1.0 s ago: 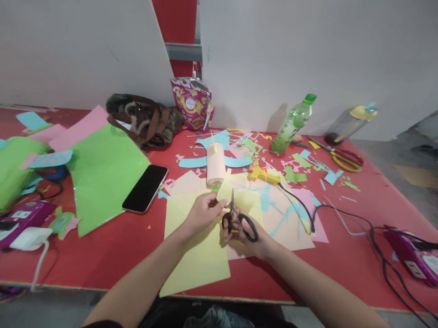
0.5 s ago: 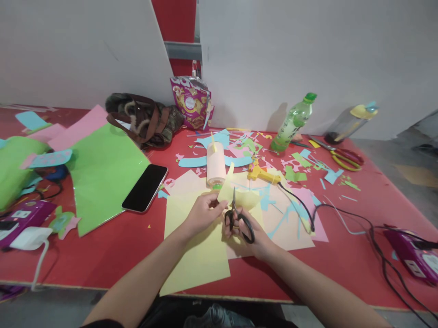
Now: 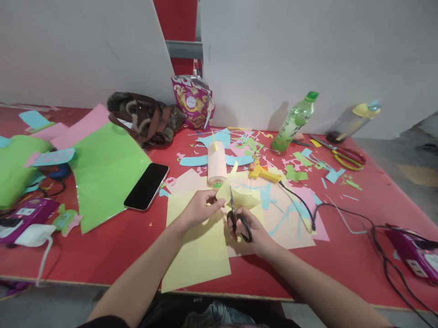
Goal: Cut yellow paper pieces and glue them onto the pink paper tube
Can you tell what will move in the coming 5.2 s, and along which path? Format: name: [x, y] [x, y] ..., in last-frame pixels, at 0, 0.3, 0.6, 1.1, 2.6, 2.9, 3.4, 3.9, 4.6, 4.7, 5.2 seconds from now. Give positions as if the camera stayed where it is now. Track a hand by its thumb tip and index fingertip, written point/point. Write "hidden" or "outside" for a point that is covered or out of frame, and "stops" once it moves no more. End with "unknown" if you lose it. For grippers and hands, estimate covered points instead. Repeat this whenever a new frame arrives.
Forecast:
small yellow paper piece: [225, 190] [222, 192] [223, 192] [221, 197] [222, 197] [223, 196] [224, 197] stops
left hand: [227, 199]/[222, 207] [222, 197]/[214, 204] [223, 193]/[214, 203] [229, 199]/[219, 209] [227, 198]/[215, 207] [224, 194]/[214, 205] [225, 193]/[217, 206] [223, 196]/[212, 205] stops

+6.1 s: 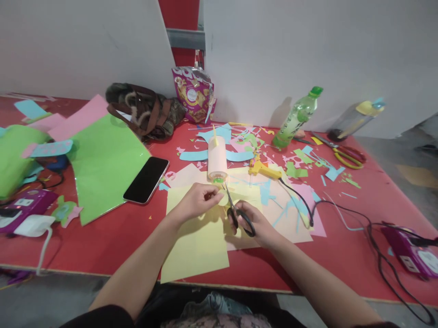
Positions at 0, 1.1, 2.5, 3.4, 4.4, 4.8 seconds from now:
black-handled scissors: [235, 211] [236, 210] [238, 212] [237, 213] [262, 192] [249, 197]
small yellow paper piece: [223, 196] [223, 186] [222, 186] [219, 187] [227, 199] [234, 217]
left hand: [223, 194]/[210, 201] [226, 189]/[217, 201] [221, 186]/[215, 196] [216, 180]/[213, 188] [225, 196]/[226, 201] [232, 210]/[233, 216]
right hand: [239, 216]/[239, 215] [241, 215]/[244, 214] [241, 215]/[246, 215] [239, 218]/[247, 216] [252, 193]/[262, 196] [251, 198]/[253, 193]

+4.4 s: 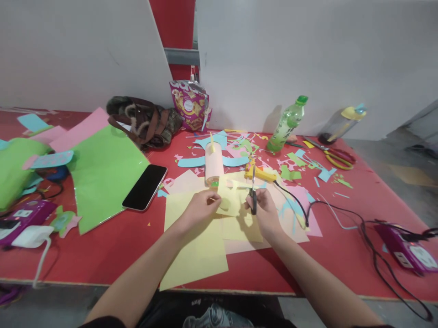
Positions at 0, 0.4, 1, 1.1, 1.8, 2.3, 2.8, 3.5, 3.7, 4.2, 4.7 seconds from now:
black-handled scissors: [253, 192] [244, 198] [245, 210] stops
yellow hot glue gun: [261, 174] [261, 174] [261, 174] [261, 174] [271, 165] [261, 200] [250, 204] [249, 204] [250, 204] [248, 203] [263, 191]
small yellow paper piece: [224, 203] [232, 220] [214, 185] [212, 185] [220, 189] [221, 192] [216, 187] stops
left hand: [222, 200]/[223, 205] [230, 214]/[230, 219] [211, 186]/[211, 188] [209, 185]/[210, 186] [219, 189]/[218, 191] [222, 192]/[218, 196] [217, 185]/[216, 187] stops
right hand: [248, 195]/[258, 198] [248, 201]/[250, 196] [257, 190]/[257, 187] [259, 185]/[259, 179] [274, 176]/[271, 169] [261, 205]/[260, 198] [257, 199]/[256, 199] [257, 199]/[257, 200] [259, 198]/[257, 200] [259, 198]/[259, 200] [272, 190]/[268, 186]

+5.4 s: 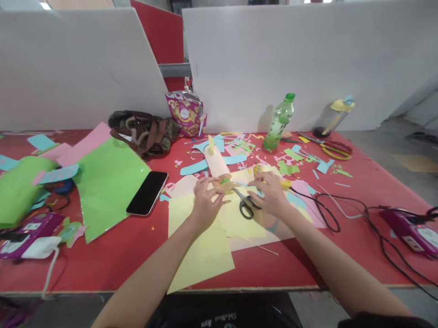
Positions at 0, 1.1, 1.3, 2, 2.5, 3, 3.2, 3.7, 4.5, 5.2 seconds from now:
left hand: [224, 192]/[225, 195] [219, 189]/[221, 187] [219, 188]/[221, 187] [220, 189]/[220, 187] [209, 185]/[218, 177] [215, 164]/[213, 158] [225, 165]/[210, 158] [226, 166]/[211, 157] [221, 169]/[226, 167] [225, 189]/[225, 166]
right hand: [252, 187]/[252, 185] [234, 183]/[234, 186] [233, 183]/[233, 185] [234, 183]/[233, 185] [235, 194]/[232, 196] [229, 185]/[225, 179] [223, 187]/[221, 181] [222, 187]/[220, 181] [228, 190]/[221, 181] [228, 189]/[221, 181]

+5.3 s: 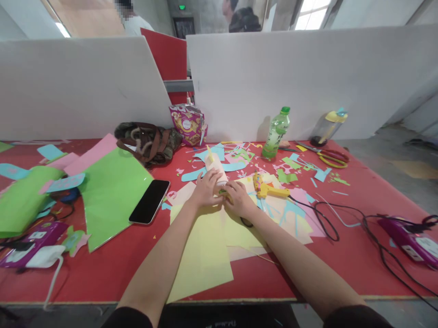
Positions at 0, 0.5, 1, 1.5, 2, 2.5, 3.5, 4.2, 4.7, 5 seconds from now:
black-handled scissors: [248, 220] [248, 220] [248, 220] [248, 220] [245, 212] [252, 202] [262, 197] stops
smaller cut yellow paper sheet: [240, 233] [240, 233] [240, 233] [240, 233] [240, 233] [240, 233] [240, 233] [242, 219] [278, 196] [242, 236]
left hand: [225, 196]/[225, 175] [225, 195]/[225, 175] [224, 194]/[224, 175] [226, 194]/[224, 175] [229, 195]/[230, 175] [235, 249]/[242, 223] [228, 227]/[231, 212] [223, 218]/[226, 210] [224, 214]/[228, 205] [221, 204]/[224, 200]
right hand: [228, 196]/[222, 189] [229, 197]/[221, 189] [228, 197]/[221, 189] [229, 196]/[222, 189] [241, 207]/[238, 205] [251, 216]/[250, 215] [258, 235]/[251, 233] [264, 213]/[261, 222] [279, 183]/[273, 181] [245, 215]/[248, 216]

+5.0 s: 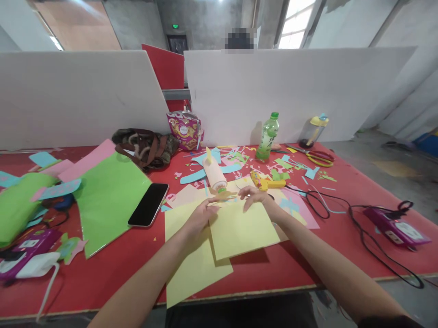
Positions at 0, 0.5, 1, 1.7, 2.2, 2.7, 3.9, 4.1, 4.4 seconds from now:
pink paper tube with blue wings: [214, 171] [214, 171] [214, 171] [214, 171] [213, 171] [214, 171] [224, 149] stops
smaller cut yellow paper sheet: [242, 230] [235, 226] [235, 226] [235, 226] [235, 226] [235, 226] [235, 226] [235, 226] [230, 207]
left hand: [221, 202]/[223, 200] [214, 207]/[217, 210] [227, 210]/[229, 208] [222, 200]/[225, 203] [221, 204]/[223, 207] [221, 205]/[225, 204] [221, 204]/[224, 206] [220, 202]/[223, 204] [212, 193]/[216, 198]
right hand: [244, 210]/[247, 212] [249, 202]/[247, 198] [268, 193]/[265, 192] [246, 172]/[244, 170] [206, 145]/[206, 148] [208, 149]/[211, 156] [224, 152]/[229, 145] [226, 152]/[228, 146] [235, 186]/[234, 186]

